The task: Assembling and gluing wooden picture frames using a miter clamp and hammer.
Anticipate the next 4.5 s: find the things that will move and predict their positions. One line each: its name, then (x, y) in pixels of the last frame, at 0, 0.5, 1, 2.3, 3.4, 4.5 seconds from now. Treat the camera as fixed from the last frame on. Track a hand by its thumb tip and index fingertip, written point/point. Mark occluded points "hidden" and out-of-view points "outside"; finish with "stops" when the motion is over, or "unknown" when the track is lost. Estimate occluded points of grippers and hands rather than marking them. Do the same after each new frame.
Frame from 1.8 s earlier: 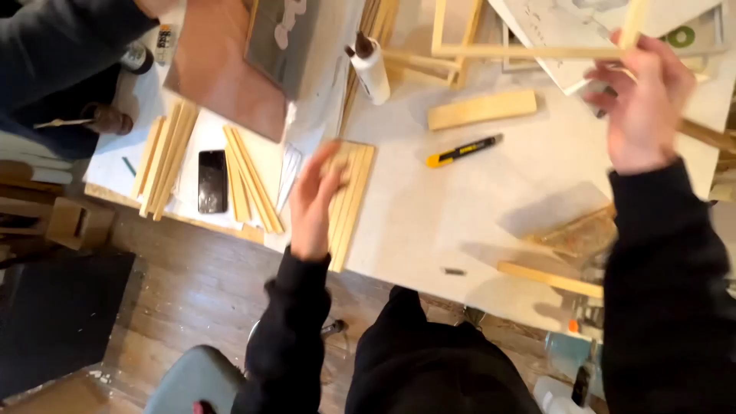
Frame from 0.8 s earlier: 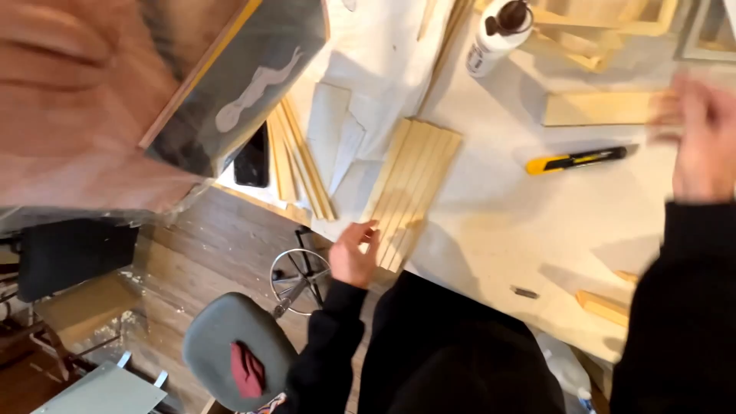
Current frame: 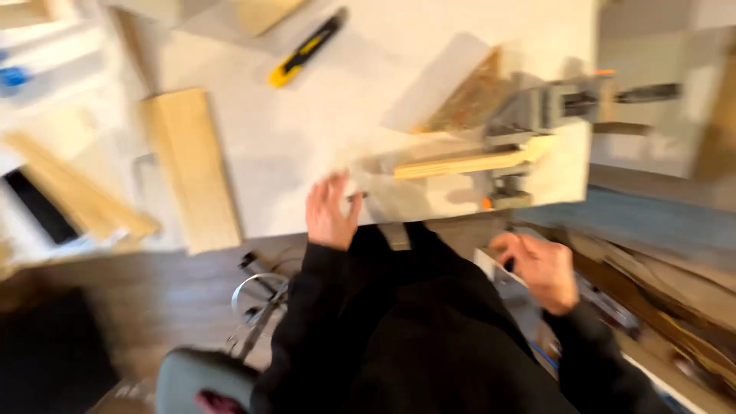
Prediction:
yellow and black utility knife: (307, 48) (396, 39) (623, 269) (632, 226) (693, 229) (642, 316)
left hand: (357, 194)/(344, 170) (365, 72)/(369, 40) (581, 281)/(571, 251) (542, 199)/(568, 174) (548, 195)/(566, 171) (504, 296)/(516, 287)
right hand: (503, 234)/(503, 266) (582, 285)/(593, 277) (588, 256)/(591, 225) (596, 213)/(596, 194) (604, 216)/(615, 202) (589, 282)/(573, 259)

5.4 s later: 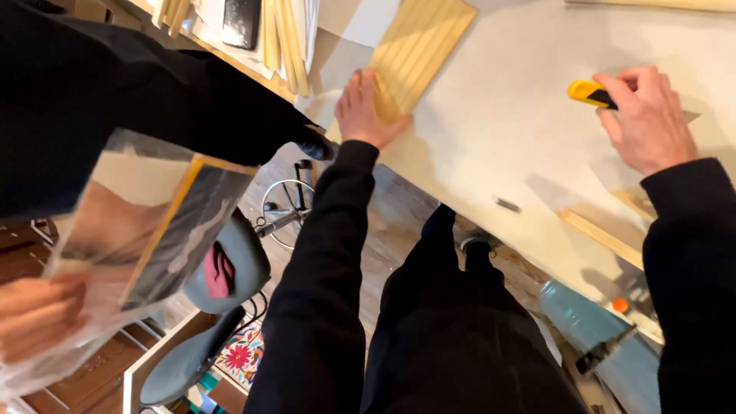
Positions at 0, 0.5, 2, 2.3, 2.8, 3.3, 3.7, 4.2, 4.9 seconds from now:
yellow and black utility knife: (609, 98) (576, 28) (610, 36) stops
L-shaped wooden frame half: hidden (375, 61) (375, 61) (418, 70) (385, 80) (333, 116) (391, 158) (436, 173) (397, 136)
wooden sanding block: (650, 3) (650, 3) (650, 3) (650, 3) (650, 3) (650, 3) (650, 3) outside outside
left hand: (407, 119)/(363, 68) (411, 127)/(368, 85) (419, 158)/(397, 133) (407, 101)/(401, 79) (370, 109)/(366, 95) (328, 110)/(336, 96) (391, 131)/(392, 140) (471, 185)/(482, 139) (452, 137)/(454, 94)
right hand: (600, 118)/(602, 86) (572, 54)/(564, 33) (575, 218)/(570, 199) (569, 220)/(564, 200) (567, 217)/(564, 198) (525, 217)/(527, 186) (476, 148)/(486, 122) (511, 163)/(518, 137) outside

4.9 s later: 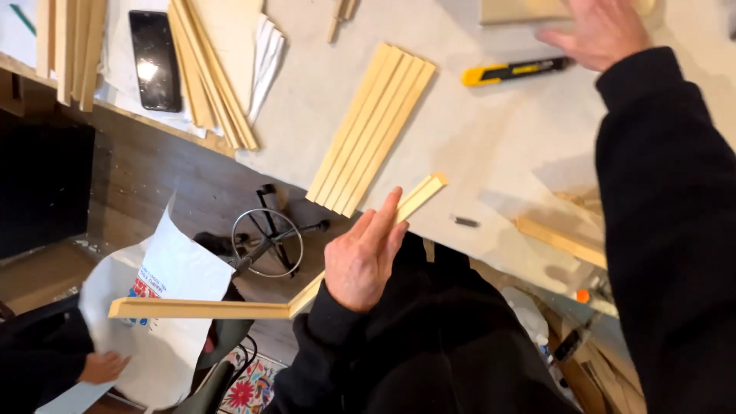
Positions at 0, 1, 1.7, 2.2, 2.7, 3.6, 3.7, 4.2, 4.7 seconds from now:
L-shaped wooden frame half: (351, 255) (345, 338) (351, 374) (352, 379) (343, 379) (305, 290) (306, 292) (290, 292) (304, 335)
wooden sanding block: (563, 9) (551, 367) (665, 408) (668, 359) (696, 340) outside outside outside outside
left hand: (405, 222)/(397, 184) (434, 287)/(436, 271) (434, 339)/(442, 305) (428, 353)/(443, 319) (419, 353)/(436, 325) (400, 340)/(429, 334) (407, 345)/(437, 338) (377, 334)/(426, 328) (401, 313)/(428, 281)
right hand: (545, 37)/(570, 2) (495, 257)/(494, 243) (590, 298)/(568, 273) (625, 280)/(611, 263) (631, 285)/(626, 250) (542, 359)/(486, 320) (528, 355)/(472, 314) outside/(579, 376) (534, 314)/(538, 307)

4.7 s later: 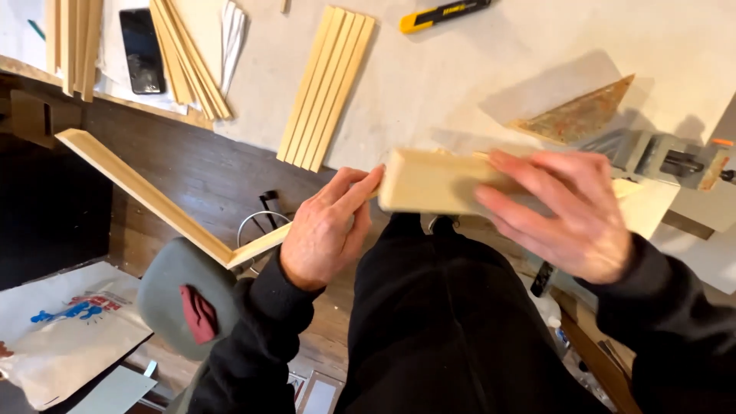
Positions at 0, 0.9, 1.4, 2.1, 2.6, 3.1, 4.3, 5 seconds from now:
L-shaped wooden frame half: (276, 239) (320, 215) (325, 169) (542, 10) (507, 55) stops
L-shaped wooden frame half: (304, 83) (304, 83) (304, 83) (304, 83) (316, 86) (297, 104) (332, 205) (344, 211)
wooden sanding block: (489, 184) (439, 159) (577, 32) (695, 162) (639, 167) (611, 156) (523, 65) (610, 38)
left hand: (364, 209)/(383, 171) (389, 191)/(396, 149) (389, 163)/(396, 123) outside (342, 85)/(327, 67) (312, 115)/(305, 98) (382, 158)/(384, 130) (411, 182)/(408, 149)
right hand: (500, 207)/(493, 186) (478, 198)/(474, 151) (572, 78)/(599, 35) (664, 204)/(650, 191) (625, 206)/(643, 182) (607, 196)/(628, 166) (509, 110)/(534, 51) (581, 97)/(600, 20)

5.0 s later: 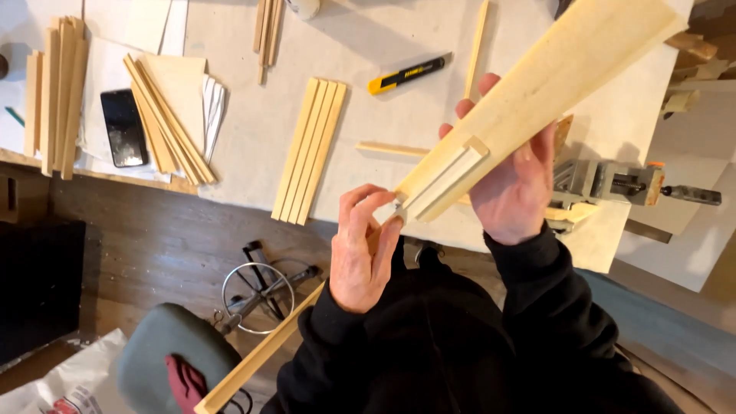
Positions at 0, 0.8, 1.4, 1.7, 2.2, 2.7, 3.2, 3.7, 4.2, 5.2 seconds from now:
L-shaped wooden frame half: (345, 262) (358, 280) (354, 280) (355, 282) (361, 284) (346, 282) (358, 276) (356, 272) (366, 296) (329, 299)
wooden sanding block: (535, 98) (421, 174) (396, 197) (404, 197) (459, 89) (543, 97) (540, 134) (639, 99) (472, 222) (540, 48)
left hand: (394, 224)/(388, 196) (387, 225)/(394, 197) (379, 228)/(382, 197) (384, 231)/(388, 198) (387, 237)/(393, 197) (387, 247)/(385, 209) (394, 254)/(404, 222) (388, 250)/(397, 221) (399, 266)/(404, 224) (371, 270)/(373, 223)
right hand: (522, 144)/(525, 84) (423, 211)/(425, 191) (412, 224)/(407, 197) (408, 225)/(413, 196) (439, 188)/(451, 150) (526, 151)/(548, 77) (545, 188)/(514, 116) (596, 180)/(543, 140) (448, 238)/(442, 239) (556, 94)/(556, 65)

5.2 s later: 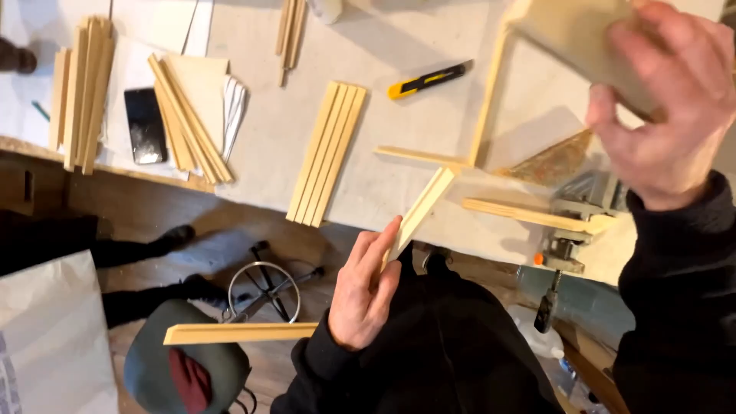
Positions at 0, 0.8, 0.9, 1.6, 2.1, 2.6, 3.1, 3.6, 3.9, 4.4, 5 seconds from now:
L-shaped wooden frame half: (354, 293) (299, 250) (297, 246) (295, 238) (276, 270) (280, 276) (276, 288) (333, 279) (362, 300) (379, 324) (375, 326)
wooden sanding block: (598, 46) (375, 35) (372, 36) (368, 46) (368, 46) (368, 46) (368, 46) (368, 46) (368, 46) hidden hidden
white glue bottle with brown nozzle: (327, 10) (327, 10) (327, 10) (327, 10) (327, 10) (327, 10) outside (717, 135) outside outside outside
left hand: (391, 265)/(398, 218) (334, 233)/(327, 204) (331, 228)/(325, 199) (321, 214)/(316, 189) (292, 234)/(281, 214) (304, 245)/(293, 221) (309, 264)/(297, 242) (391, 266)/(395, 242) (423, 286)/(438, 257) (442, 311)/(461, 286) (439, 313)/(459, 288)
right hand: (607, 96)/(612, 66) (378, 56)/(358, 38) (375, 63)/(358, 36) (524, 109)/(549, 78) (358, 185)/(364, 162) outside (453, 12)/(446, 18) outside/(728, 82) outside outside outside

